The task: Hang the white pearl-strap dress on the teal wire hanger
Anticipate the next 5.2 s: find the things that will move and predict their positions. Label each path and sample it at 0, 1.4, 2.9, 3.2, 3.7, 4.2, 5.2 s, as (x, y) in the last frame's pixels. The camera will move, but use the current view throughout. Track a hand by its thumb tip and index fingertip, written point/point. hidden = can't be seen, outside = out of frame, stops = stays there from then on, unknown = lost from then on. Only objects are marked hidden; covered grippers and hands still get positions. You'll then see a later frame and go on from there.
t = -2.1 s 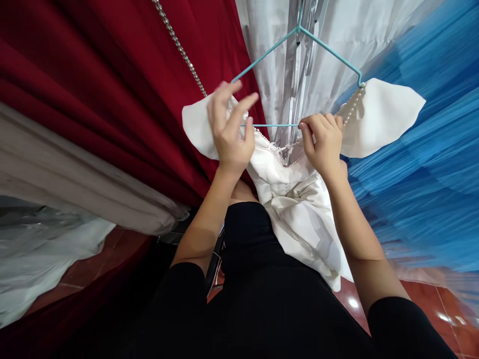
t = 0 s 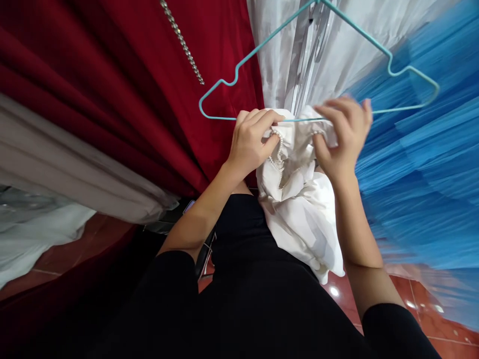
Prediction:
teal wire hanger: (314, 70) (308, 71) (307, 71) (302, 70) (302, 72) (298, 71) (299, 75)
left hand: (271, 131)/(281, 125) (281, 119)/(286, 112) (281, 125)/(291, 126) (278, 122)/(287, 122) (242, 88)/(244, 63) (180, 114)/(181, 104) (262, 127)/(265, 127)
right hand: (316, 134)/(313, 119) (306, 131)/(301, 124) unknown

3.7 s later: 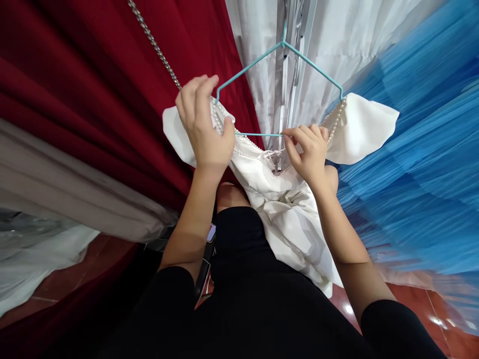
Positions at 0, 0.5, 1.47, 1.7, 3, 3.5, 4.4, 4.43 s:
white pearl-strap dress: (284, 195) (282, 196) (294, 197) (294, 192) (278, 199) (282, 198) (286, 187) (287, 187)
left hand: (230, 112)/(230, 92) (177, 137)/(178, 129) (251, 143)/(255, 143) (249, 140)/(254, 141) (169, 108)/(157, 92) (250, 125)/(256, 119) (259, 138)/(274, 141) (259, 138)/(274, 141)
right hand: (286, 135)/(281, 137) (284, 135)/(280, 138) (358, 98)/(349, 84) (383, 96)/(375, 84) (299, 139)/(291, 130) (299, 140)/(291, 132) (405, 112)/(421, 106) (406, 108)/(423, 101)

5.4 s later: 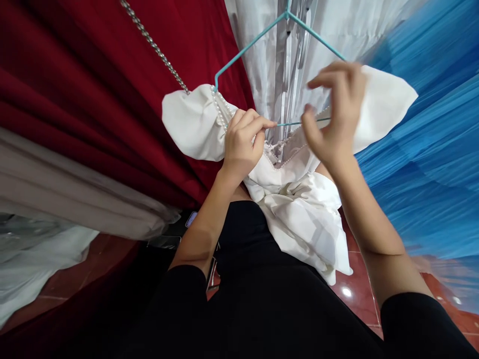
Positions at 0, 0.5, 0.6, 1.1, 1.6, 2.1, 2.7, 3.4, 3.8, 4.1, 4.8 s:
white pearl-strap dress: (292, 187) (288, 189) (290, 188) (293, 190) (293, 192) (298, 182) (299, 199) (284, 197) (288, 196) (287, 194) (292, 193)
teal wire hanger: (287, 78) (280, 78) (282, 79) (277, 76) (290, 80) (282, 75) (289, 77) (293, 81) (295, 79) (293, 79) (292, 78)
left hand: (264, 126)/(275, 128) (215, 99)/(222, 84) (204, 93)/(214, 79) (211, 135)/(216, 130) (258, 135)/(265, 130) (250, 134)/(258, 131) (257, 135)/(267, 128) (171, 113)/(153, 100) (215, 96)/(222, 79) (213, 112)/(224, 85) (277, 131)/(290, 129)
right hand: (306, 107)/(307, 97) (281, 129)/(277, 126) (279, 128)/(279, 126) (279, 128)/(279, 127) (296, 129)/(291, 121) (403, 69)/(386, 67) (304, 130)/(291, 122) (309, 132)/(294, 128) (306, 135)/(294, 130) (302, 134)/(291, 128) (302, 138)/(295, 129)

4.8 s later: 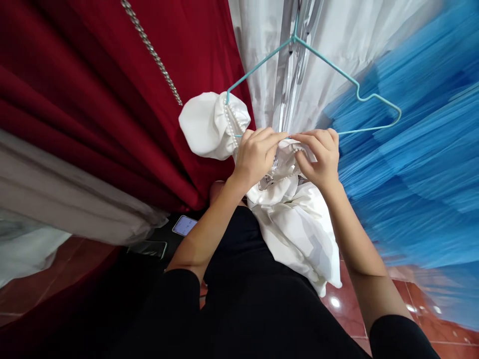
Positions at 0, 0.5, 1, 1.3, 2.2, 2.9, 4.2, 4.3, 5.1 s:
white pearl-strap dress: (288, 199) (290, 190) (295, 195) (288, 198) (285, 195) (292, 195) (296, 203) (294, 204) (276, 199)
teal wire hanger: (293, 92) (280, 91) (285, 93) (282, 91) (275, 92) (288, 90) (284, 91) (283, 91) (288, 92)
left hand: (276, 139)/(288, 138) (263, 139)/(278, 140) (269, 141)/(284, 141) (268, 139)/(281, 136) (165, 120)/(161, 110) (267, 140)/(268, 140) (265, 139)/(269, 142) (262, 142)/(270, 140) (170, 103)/(157, 81)
right hand: (300, 147)/(293, 138) (381, 106)/(393, 113) (360, 85)/(374, 98) (282, 132)/(284, 122) (277, 135)/(274, 139) (322, 125)/(329, 105) (308, 138)/(298, 131) (303, 138)/(295, 138) (305, 139)/(298, 136)

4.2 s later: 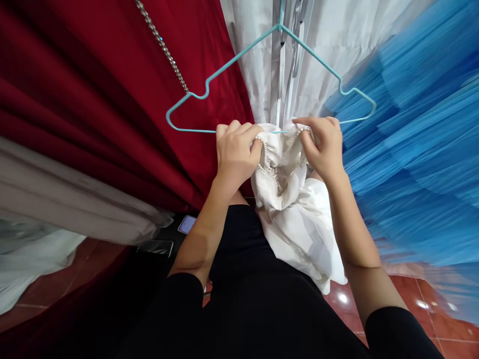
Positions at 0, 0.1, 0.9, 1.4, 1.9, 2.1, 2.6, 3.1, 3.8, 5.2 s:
white pearl-strap dress: (293, 201) (291, 203) (273, 198) (276, 200) (282, 197) (284, 199) (285, 192) (284, 192) (284, 192) (293, 198)
left hand: (259, 138)/(264, 141) (256, 140)/(265, 138) (162, 105)/(147, 84) (179, 82)/(181, 56) (254, 125)/(264, 120) (274, 141)/(286, 142) (264, 137)/(277, 140) (262, 136)/(275, 137) (265, 136)/(277, 137) (244, 142)/(250, 136)
right hand: (303, 134)/(293, 127) (299, 135)/(291, 134) (301, 135)/(294, 133) (298, 140)/(289, 135) (302, 137)/(294, 133) (300, 137)/(294, 134) (395, 125)/(400, 122) (366, 99)/(372, 94) (326, 117)/(331, 98) (279, 128)/(280, 135)

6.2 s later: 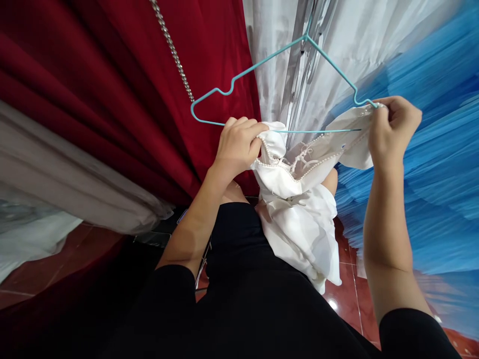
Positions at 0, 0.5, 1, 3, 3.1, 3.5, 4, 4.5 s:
white pearl-strap dress: (301, 193) (299, 192) (297, 200) (296, 191) (296, 191) (293, 192) (291, 192) (289, 195)
left hand: (257, 137)/(269, 135) (257, 141)/(273, 136) (261, 141)/(275, 130) (274, 139)/(288, 137) (272, 139)/(287, 136) (274, 138)/(287, 136) (272, 139)/(286, 136) (277, 142)/(286, 131)
right hand: (381, 115)/(367, 106) (378, 135)/(371, 125) (308, 131)/(300, 131) (409, 126)/(411, 115) (415, 122)/(417, 112) (379, 106)/(382, 98) unknown

